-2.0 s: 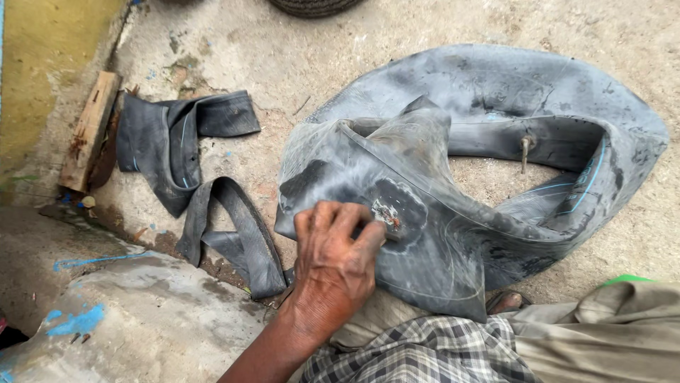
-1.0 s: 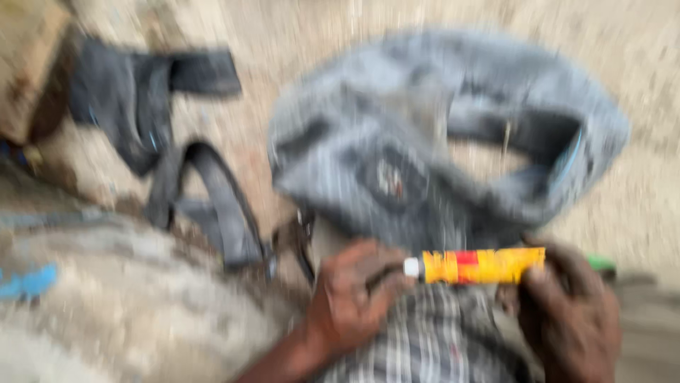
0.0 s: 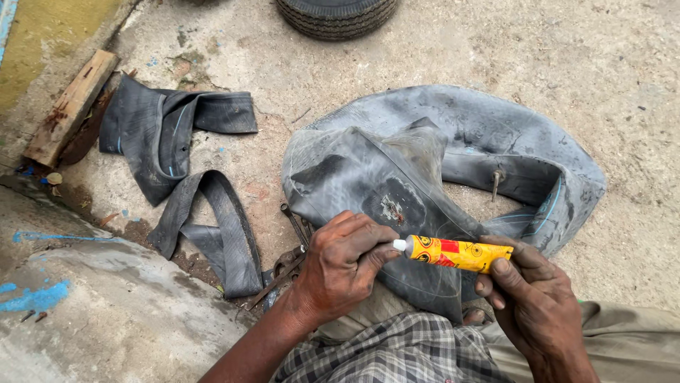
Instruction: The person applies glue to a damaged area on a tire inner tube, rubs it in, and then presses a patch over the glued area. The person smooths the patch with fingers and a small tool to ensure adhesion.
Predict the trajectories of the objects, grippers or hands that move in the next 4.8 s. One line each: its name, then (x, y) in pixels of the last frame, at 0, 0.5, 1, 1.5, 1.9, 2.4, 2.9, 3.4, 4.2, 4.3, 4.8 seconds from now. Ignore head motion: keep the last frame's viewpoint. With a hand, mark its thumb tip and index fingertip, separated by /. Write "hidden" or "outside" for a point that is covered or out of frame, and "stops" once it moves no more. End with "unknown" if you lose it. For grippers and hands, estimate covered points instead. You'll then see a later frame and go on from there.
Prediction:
yellow and red glue tube: (459, 254) (458, 245) (452, 235) (455, 227) (487, 240) (461, 229) (464, 193) (474, 228) (454, 207) (455, 203) (484, 217)
small white glue cap: (399, 245) (398, 235) (396, 220) (397, 211) (395, 207) (377, 209) (384, 201) stops
left hand: (400, 251)/(396, 238) (399, 243)/(401, 224) (394, 230)/(397, 204) (397, 216)/(393, 209) (390, 212)/(385, 203) (374, 215)/(372, 203) (380, 207)/(378, 196) stops
right hand: (503, 259)/(489, 243) (504, 249)/(488, 236) (493, 240)/(479, 229) (504, 236)/(491, 222) (532, 252)/(526, 231) (516, 236)/(508, 214) (510, 195)/(502, 179) (519, 230)/(510, 210) (505, 211)/(495, 194) (501, 208)/(492, 191) (528, 220)/(521, 204)

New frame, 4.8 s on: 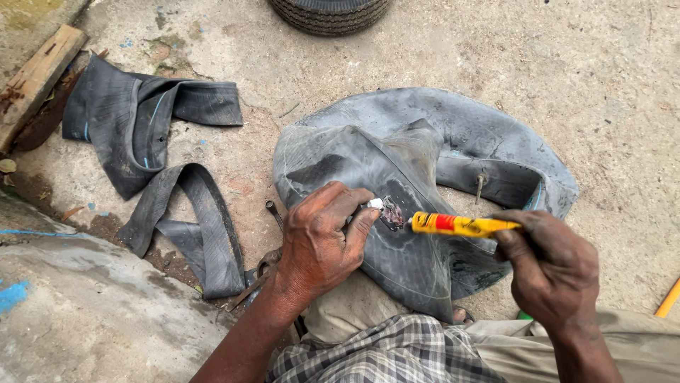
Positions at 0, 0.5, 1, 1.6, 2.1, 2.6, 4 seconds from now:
yellow and red glue tube: (462, 226) (441, 199) (458, 218) (446, 234) (455, 230) (518, 217) (481, 237)
small white glue cap: (375, 203) (374, 203) (374, 205) (377, 201) (376, 202) (400, 225) (419, 217)
left hand: (373, 211)/(368, 196) (372, 210)/(367, 196) (373, 211)/(368, 198) (374, 208)/(369, 195) (373, 209)/(368, 195) (396, 231)/(398, 219) (419, 221)/(421, 203)
right hand: (499, 230)/(494, 216) (482, 200)/(473, 186) (498, 220)/(489, 205) (483, 244)/(477, 227) (491, 239)/(488, 223) (555, 227)/(548, 212) (527, 244)/(513, 231)

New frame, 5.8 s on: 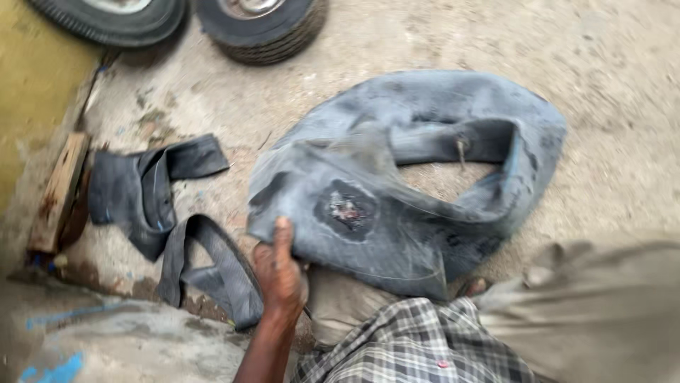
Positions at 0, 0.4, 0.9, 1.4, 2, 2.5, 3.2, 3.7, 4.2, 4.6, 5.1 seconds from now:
left hand: (280, 223)/(291, 243) (288, 227)/(306, 248) (301, 239)/(323, 240) (312, 238)/(318, 232) (302, 230)/(321, 248) (299, 238)/(315, 242) (303, 232)/(318, 252) (294, 230)/(312, 253) (296, 229)/(310, 261) (314, 239)/(323, 265) (339, 249)/(323, 277)
right hand: (624, 251)/(640, 223) (397, 249)/(377, 215) (373, 245)/(357, 205) (363, 248)/(345, 207) (347, 251)/(335, 208) (357, 238)/(347, 193) (379, 246)/(364, 199) (366, 257)/(356, 210) (371, 267)/(356, 223) (363, 265)/(352, 223) (371, 255)/(367, 205)

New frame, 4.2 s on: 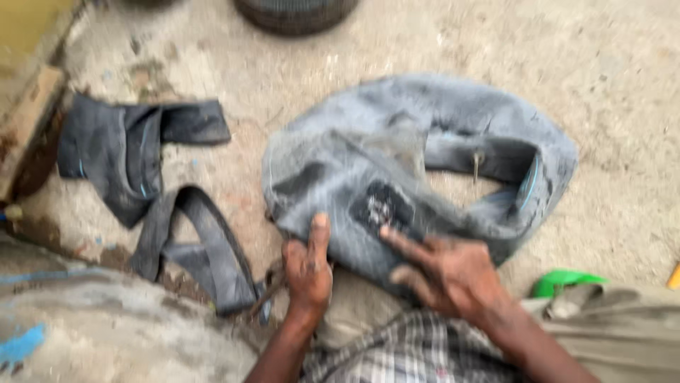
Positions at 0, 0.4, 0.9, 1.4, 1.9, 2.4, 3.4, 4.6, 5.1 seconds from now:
left hand: (318, 223)/(325, 259) (335, 237)/(338, 265) (354, 250)/(331, 276) (352, 247)/(348, 245) (356, 246)/(359, 237) (356, 241)/(358, 234) (353, 239)/(355, 228) (367, 242)/(368, 245) (366, 244)/(365, 241)
right hand: (396, 275)/(386, 227) (388, 272)/(380, 227) (399, 263)/(400, 211) (386, 258)/(377, 205) (393, 265)/(379, 213) (386, 257)/(376, 205) (398, 252)/(384, 200) (406, 259)/(392, 216) (403, 258)/(392, 214)

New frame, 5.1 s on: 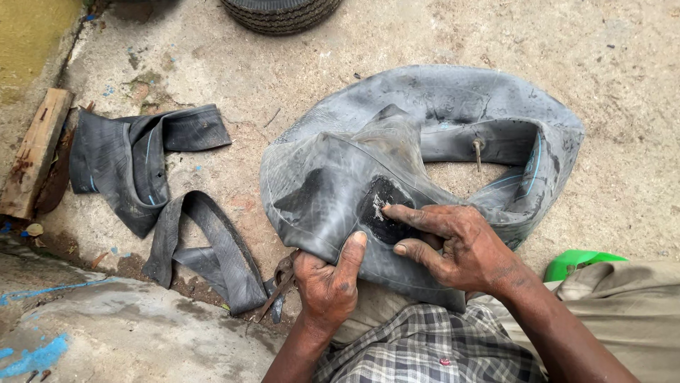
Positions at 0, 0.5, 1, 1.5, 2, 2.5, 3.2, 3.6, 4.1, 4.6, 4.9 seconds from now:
left hand: (361, 241)/(361, 238) (361, 242)/(361, 241) (360, 241)/(360, 239) (363, 241)/(363, 233) (361, 238)/(360, 232) (365, 256)/(346, 235) (376, 271)/(375, 259) (364, 263)/(366, 259) (359, 260)/(348, 239) (357, 256)/(348, 237) (354, 248)/(346, 233)
right hand: (400, 253)/(387, 209) (397, 253)/(387, 207) (397, 251)/(387, 208) (387, 258)/(380, 215) (391, 253)/(374, 217) (414, 258)/(398, 224) (402, 257)/(383, 224) (401, 253)/(369, 223) (405, 253)/(384, 224) (412, 245)/(377, 211) (416, 256)/(380, 216)

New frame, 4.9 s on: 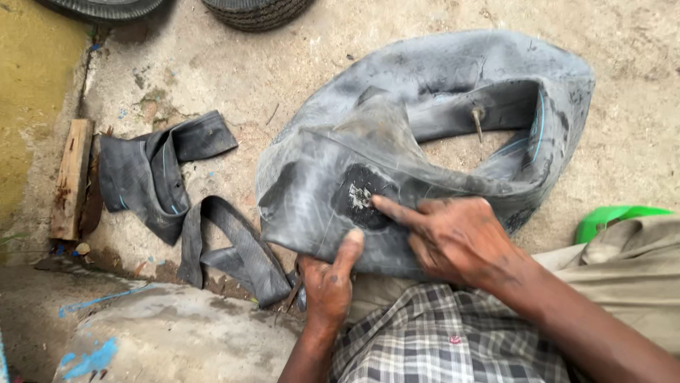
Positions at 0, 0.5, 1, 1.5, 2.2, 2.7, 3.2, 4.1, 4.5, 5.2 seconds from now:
left hand: (352, 235)/(345, 220) (332, 220)/(329, 206) (338, 215)/(337, 205) (343, 208)/(340, 200) (338, 212)/(341, 197) (335, 211)/(344, 201) (336, 213)/(346, 203) (349, 216)/(342, 203) (325, 197)/(331, 217) (398, 242)/(395, 231)
right hand: (415, 236)/(374, 201) (396, 199)/(357, 164) (422, 202)/(380, 167) (402, 227)/(361, 193) (411, 203)/(371, 169) (389, 223)/(350, 194) (424, 221)/(393, 198) (450, 208)/(415, 179) (491, 205)/(493, 168) (409, 253)/(417, 199)

